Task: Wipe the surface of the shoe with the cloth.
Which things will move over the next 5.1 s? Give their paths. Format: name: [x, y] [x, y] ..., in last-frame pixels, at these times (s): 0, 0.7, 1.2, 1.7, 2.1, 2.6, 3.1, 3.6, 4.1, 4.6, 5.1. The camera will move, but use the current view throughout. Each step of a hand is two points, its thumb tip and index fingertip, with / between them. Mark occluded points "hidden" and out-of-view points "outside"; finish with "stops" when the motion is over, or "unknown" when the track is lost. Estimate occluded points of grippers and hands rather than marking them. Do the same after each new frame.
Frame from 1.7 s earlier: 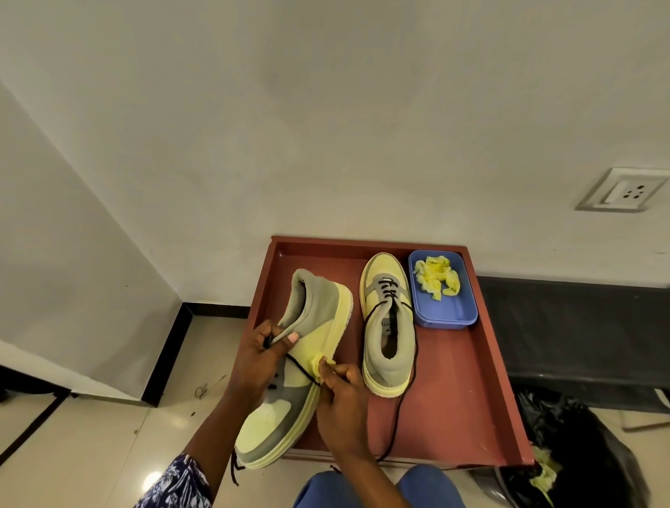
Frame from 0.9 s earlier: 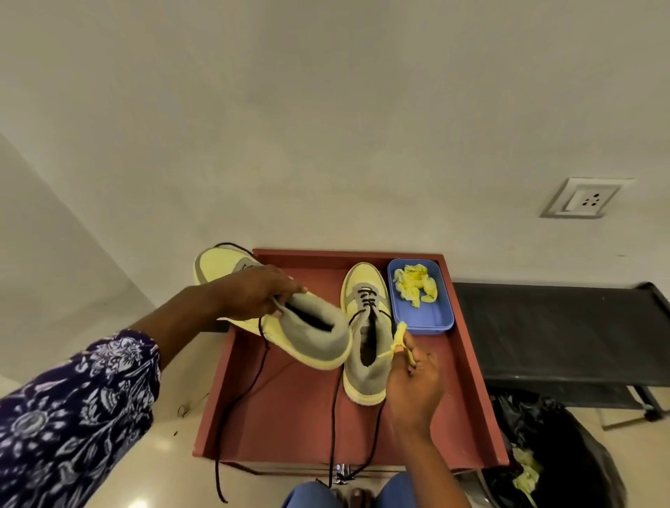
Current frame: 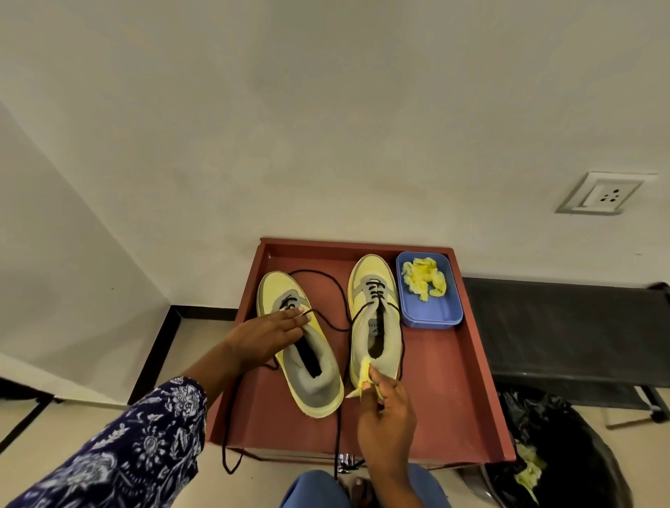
yellow and grey sneaker: [303, 348] [297, 340] stops
small yellow cloth: [364, 378] [332, 408] [322, 394] [328, 410] [320, 396] [314, 393] [341, 373] [316, 393] [309, 403] [329, 408] [332, 400]
left hand: [265, 367]/[292, 345] [307, 378]/[316, 373] [308, 376]/[309, 377] stops
right hand: [366, 387]/[368, 363] [331, 416]/[332, 404] [317, 393]/[323, 390] [324, 411]/[330, 406] [317, 398]/[324, 393] [304, 395]/[308, 394] [341, 376]/[341, 365] [308, 396]/[312, 396] [305, 408]/[304, 408] [328, 408]/[328, 402] [331, 407]/[331, 393]

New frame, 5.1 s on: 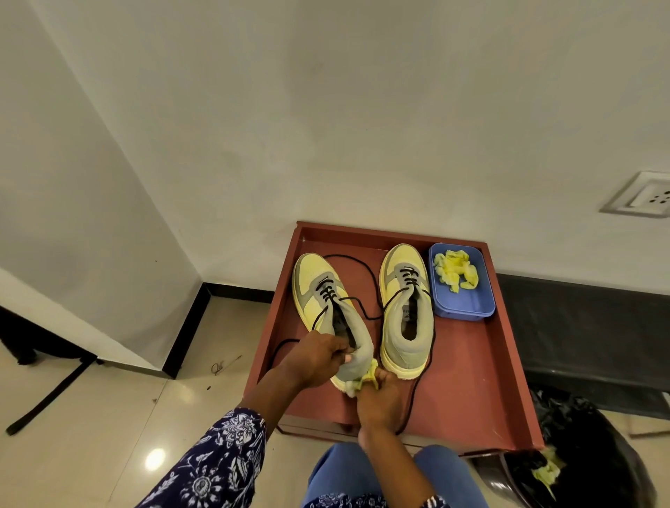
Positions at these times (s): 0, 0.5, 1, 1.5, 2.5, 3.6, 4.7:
small yellow cloth: [365, 377] [349, 377] [352, 376] [371, 359] [374, 357] [360, 340] [356, 351]
left hand: [348, 349]/[346, 350] [348, 351]/[345, 353] [348, 350]/[345, 353] [350, 351]/[344, 353] [347, 350]/[349, 345] [349, 369]/[343, 356] [333, 370]/[330, 356]
right hand: [365, 384]/[365, 371] [331, 371]/[340, 373] [352, 378]/[360, 373] [365, 366]/[372, 353] [374, 359]/[375, 343] [363, 350]/[360, 333] [357, 361]/[347, 345]

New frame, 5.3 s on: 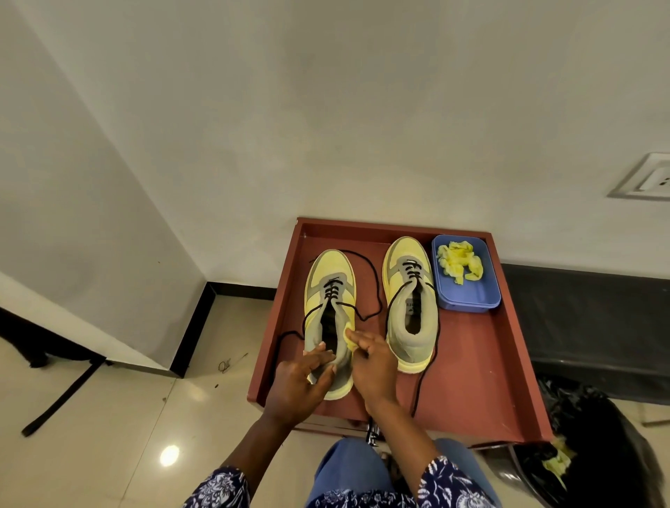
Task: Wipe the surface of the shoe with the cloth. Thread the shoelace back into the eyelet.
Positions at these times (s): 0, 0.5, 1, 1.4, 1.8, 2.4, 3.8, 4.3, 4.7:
yellow and grey sneaker: [330, 317] [332, 317] [331, 318] [331, 319] [331, 317] [334, 332] stops
small yellow cloth: [350, 336] [355, 344] [361, 336] [357, 370] [343, 390] [393, 350] [469, 282] [463, 286] [463, 286]
left hand: [334, 366]/[333, 352] [336, 366]/[334, 352] [335, 365]/[333, 350] [339, 364]/[334, 350] [334, 362]/[333, 346] [392, 353]/[399, 339] [471, 295]/[483, 284] [453, 287]/[449, 273] [350, 274]/[355, 268]
right hand: [357, 352]/[347, 331] [357, 356]/[355, 338] [362, 350]/[353, 330] [354, 378]/[346, 365] [348, 397]/[346, 385] [398, 364]/[392, 348] [478, 297]/[478, 283] [476, 288]/[474, 278] [397, 288]/[389, 284]

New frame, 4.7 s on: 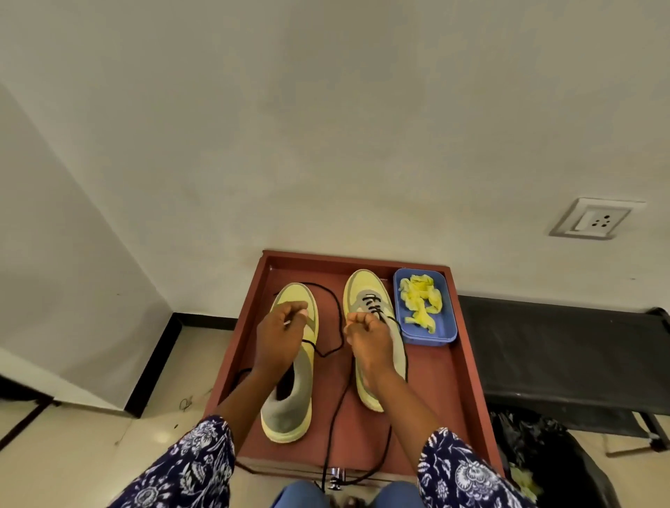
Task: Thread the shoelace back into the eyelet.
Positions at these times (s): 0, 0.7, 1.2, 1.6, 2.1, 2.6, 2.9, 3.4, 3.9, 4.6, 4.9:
black shoelace: [320, 352] [288, 331] [290, 338] [291, 342] [287, 340] [275, 333] [269, 325] [249, 282] [248, 272] [238, 273] [235, 269]
left hand: [301, 310]/[307, 303] [264, 345]/[271, 345] [266, 342]/[265, 346] [268, 346]/[266, 352] [267, 322]/[268, 346] [268, 271]/[271, 300] [269, 225]/[261, 258] [244, 68]/[246, 121] outside/[208, 22] outside outside
right hand: [349, 323]/[341, 319] [297, 346]/[299, 357] [313, 352]/[306, 363] [315, 356]/[306, 365] [306, 331]/[305, 346] [283, 285]/[289, 298] [272, 239]/[280, 252] [252, 91]/[256, 106] [267, 7]/[260, 16] outside outside

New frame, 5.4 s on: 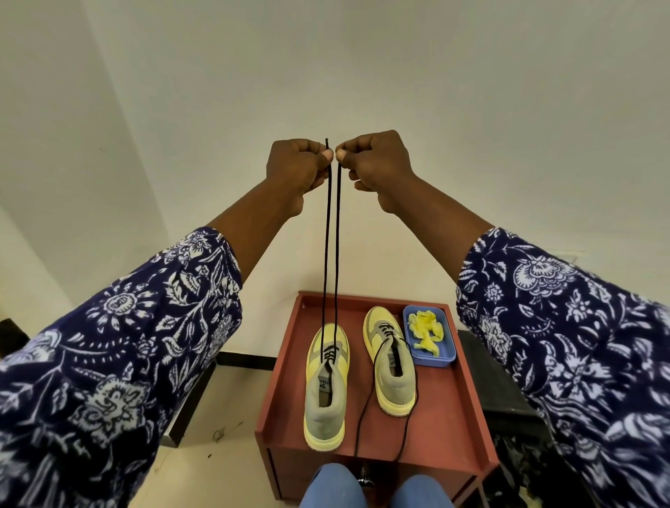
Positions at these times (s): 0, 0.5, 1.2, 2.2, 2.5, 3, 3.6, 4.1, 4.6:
black shoelace: [331, 270] [331, 270] [328, 333] [329, 359] [330, 359] [332, 351] [329, 344] [329, 349] [328, 352]
left hand: [329, 154]/[331, 154] [328, 153]/[330, 152] [318, 200]/[319, 202] [295, 351]/[293, 360] [311, 356]/[313, 374] [324, 352]/[327, 353] [332, 352]/[334, 362] [329, 350]/[328, 354] [322, 357]/[328, 351]
right hand: [340, 154]/[336, 153] [339, 154]/[337, 153] [350, 201]/[347, 201] [360, 337]/[367, 325] [353, 363]/[349, 376] [340, 347]/[336, 349] [333, 340]/[327, 341] [332, 362]/[334, 368] [328, 353]/[333, 374]

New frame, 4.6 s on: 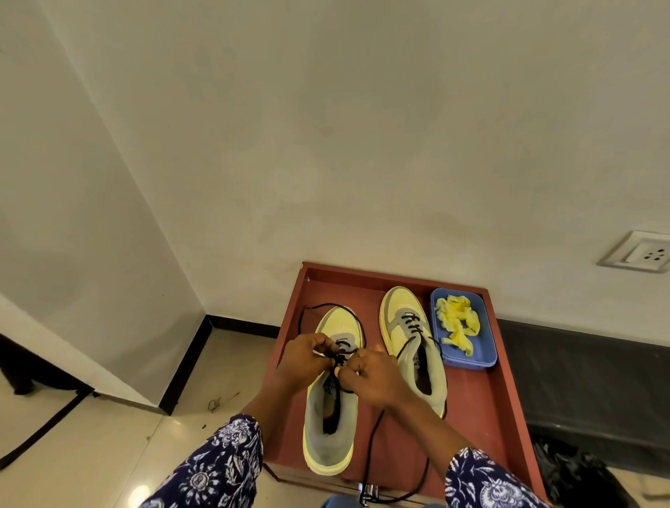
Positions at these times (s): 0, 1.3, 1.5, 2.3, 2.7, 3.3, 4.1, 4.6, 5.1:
right hand: [338, 366]/[343, 388] [344, 356]/[340, 353] [347, 353]/[347, 352] [342, 359]/[345, 359] [356, 361]/[363, 371] [356, 363]/[362, 371] [367, 339]/[370, 329] [363, 327]/[367, 317] [381, 294]/[384, 294]

